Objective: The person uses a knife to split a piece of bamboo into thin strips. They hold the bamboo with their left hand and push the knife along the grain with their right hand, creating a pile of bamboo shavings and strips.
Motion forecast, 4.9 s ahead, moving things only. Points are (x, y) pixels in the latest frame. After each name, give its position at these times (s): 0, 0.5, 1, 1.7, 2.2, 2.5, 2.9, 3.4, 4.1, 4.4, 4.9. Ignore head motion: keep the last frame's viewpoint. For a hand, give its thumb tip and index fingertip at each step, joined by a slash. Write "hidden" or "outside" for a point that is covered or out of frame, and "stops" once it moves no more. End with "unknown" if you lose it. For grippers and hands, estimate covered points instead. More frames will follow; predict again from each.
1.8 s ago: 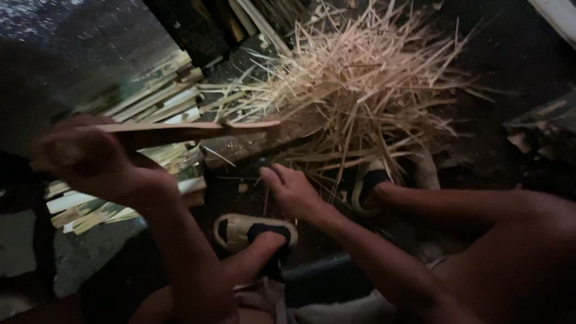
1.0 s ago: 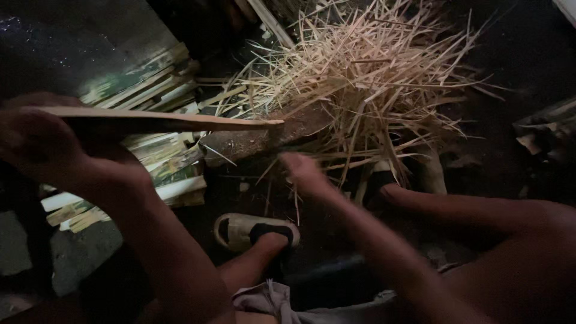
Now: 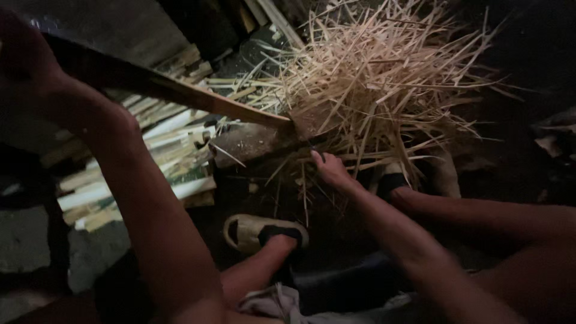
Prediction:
long dark-handled knife: (299, 133) (317, 123) (344, 123) (322, 150) (258, 146) (263, 128) (274, 143) (295, 134) (279, 129) (297, 139) (299, 142)
long pale bamboo slat: (162, 87) (173, 97) (245, 151) (166, 128) (169, 162) (169, 151) (162, 152) (165, 145) (159, 150) (161, 148) (177, 144)
left hand: (29, 48)/(16, 24) (37, 117)/(54, 69) (254, 113)/(251, 91) (159, 112)/(165, 97) (78, 169)/(118, 156) (63, 157)/(114, 159) (55, 159)/(104, 160) (39, 164)/(88, 155) (36, 157)/(88, 158) (41, 156)/(86, 153) (80, 146)/(104, 121)
right hand: (309, 154)/(314, 161) (330, 145)/(335, 158) (347, 152)/(349, 169) (327, 168)/(328, 179) (273, 171)/(279, 176) (271, 171)/(277, 174) (283, 165)/(288, 166) (296, 159)/(300, 161) (298, 169)/(303, 173) (308, 174)/(313, 175) (310, 165)/(313, 178)

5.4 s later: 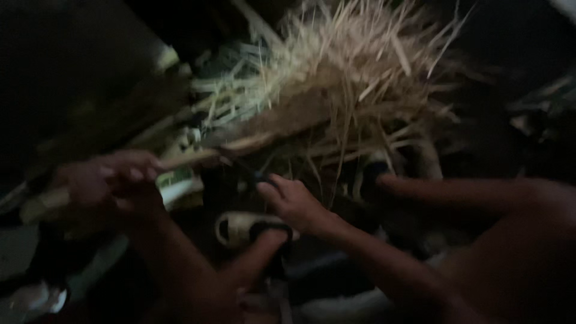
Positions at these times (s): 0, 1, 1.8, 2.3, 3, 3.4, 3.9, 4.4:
long dark-handled knife: (232, 158) (243, 157) (289, 134) (249, 151) (272, 127) (290, 119) (285, 125) (216, 161)
long pale bamboo slat: (162, 167) (149, 176) (166, 173) (163, 170) (160, 169) (153, 163) (152, 161) (153, 153)
left hand: (95, 177)/(115, 178) (68, 190)/(97, 186) (275, 197)/(278, 204) (299, 192)/(299, 199) (299, 193)/(298, 200) (298, 200)/(296, 207) (298, 205)/(295, 212) (305, 196)/(301, 204)
right hand: (271, 190)/(276, 196) (265, 176)/(268, 174) (297, 151)/(295, 161) (270, 165)/(275, 166) (293, 154)/(297, 160) (305, 148)/(311, 151) (307, 155)/(311, 158) (264, 202)/(264, 197)

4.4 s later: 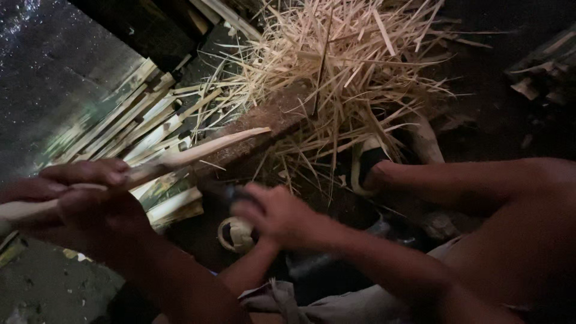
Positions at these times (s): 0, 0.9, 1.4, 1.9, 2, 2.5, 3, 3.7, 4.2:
long dark-handled knife: (198, 178) (220, 135) (243, 151) (266, 151) (222, 167) (210, 183) (275, 144) (244, 157) (285, 148)
long pale bamboo slat: (140, 174) (143, 181) (138, 186) (149, 181) (152, 180) (129, 192) (112, 197) (126, 193) (108, 191)
left hand: (299, 198)/(296, 206) (297, 206)/(293, 215) (79, 211)/(94, 219) (51, 211)/(72, 207) (66, 206)/(83, 198) (41, 203)/(46, 201) (20, 207)/(6, 214) (25, 218)/(34, 221) (167, 148)/(173, 151)
right hand: (251, 214)/(253, 208) (258, 173)/(274, 180) (266, 170)/(276, 178) (281, 166)/(284, 175) (262, 193)/(264, 192) (253, 201)/(258, 198) (283, 159)/(292, 166) (275, 177)/(282, 173) (299, 161)/(305, 166)

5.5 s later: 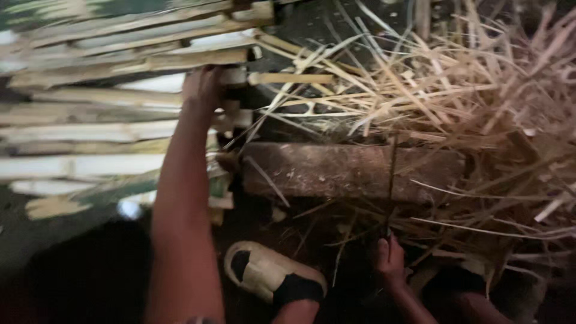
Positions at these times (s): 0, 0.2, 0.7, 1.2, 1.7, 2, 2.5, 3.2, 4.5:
long dark-handled knife: (391, 193) (398, 193) (380, 192) (381, 202) outside outside outside (383, 298) (379, 211)
bamboo piece with thick node: (135, 68) (152, 65) (54, 51) (261, 172) outside hidden hidden hidden outside
left hand: (226, 90)/(223, 69) (237, 91)/(239, 70) (167, 56)/(126, 10) (138, 151)/(69, 93) unknown
right hand: (382, 240)/(378, 238) (383, 242)/(378, 246) (378, 241)/(375, 240) (373, 264)/(378, 242) outside outside outside outside (383, 256)/(396, 239)

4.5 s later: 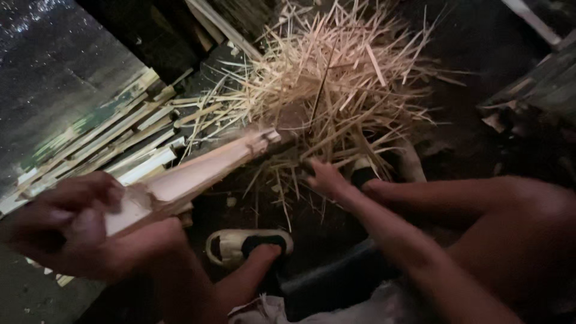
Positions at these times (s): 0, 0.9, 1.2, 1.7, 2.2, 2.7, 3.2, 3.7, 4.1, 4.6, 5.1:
long dark-handled knife: (288, 146) (294, 147) (223, 178) (217, 185) (208, 184) (247, 172) (276, 135) (257, 150) (236, 181) (238, 173) (217, 178)
bamboo piece with thick node: (184, 180) (177, 174) (193, 168) (177, 173) (176, 170) (165, 181) (134, 179) (162, 188) (168, 202) (164, 203) (153, 192)
left hand: (87, 206)/(65, 213) (95, 189)/(83, 189) (133, 186)/(104, 191) (101, 180)/(91, 186) (78, 199)/(65, 198) (61, 209)/(57, 215) outside (91, 189)/(96, 190) (136, 198)/(126, 208) (114, 202)/(116, 211) (74, 210)/(88, 213)
right hand: (309, 173)/(312, 158) (307, 174)/(312, 189) (276, 218)/(282, 220) (260, 217)/(264, 211) (258, 219)/(267, 221) (269, 202)/(271, 197) (296, 164)/(306, 157) (283, 172)/(295, 183) (274, 217)/(280, 217) (259, 201)/(279, 203) (272, 206)/(281, 205)

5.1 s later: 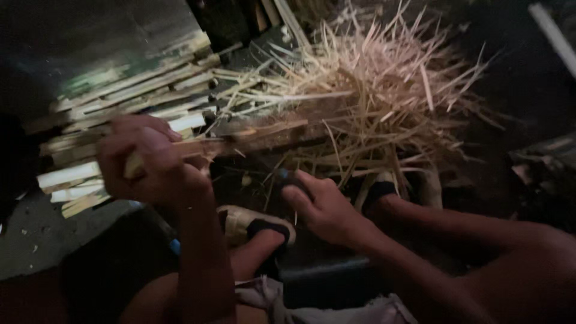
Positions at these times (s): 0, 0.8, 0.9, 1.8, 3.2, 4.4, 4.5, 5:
long dark-handled knife: (250, 155) (266, 129) (263, 147) (271, 149) (243, 152) (301, 141) (301, 137) (251, 152)
bamboo piece with thick node: (216, 146) (198, 140) (190, 142) (169, 138) (199, 142) (189, 136) (189, 140) (215, 147)
left hand: (149, 142)/(154, 149) (117, 129)/(126, 136) (101, 133)/(109, 129) (56, 135)/(89, 133) (161, 140)/(136, 134) (133, 142)/(102, 139) (144, 143)/(109, 147) (202, 150)/(157, 159)
right hand: (297, 194)/(302, 196) (290, 167)/(298, 175) (285, 189)/(295, 194) (289, 168)/(297, 173) (273, 196)/(278, 191) (315, 166)/(324, 168) (315, 164)/(323, 177) (284, 195)/(289, 201)

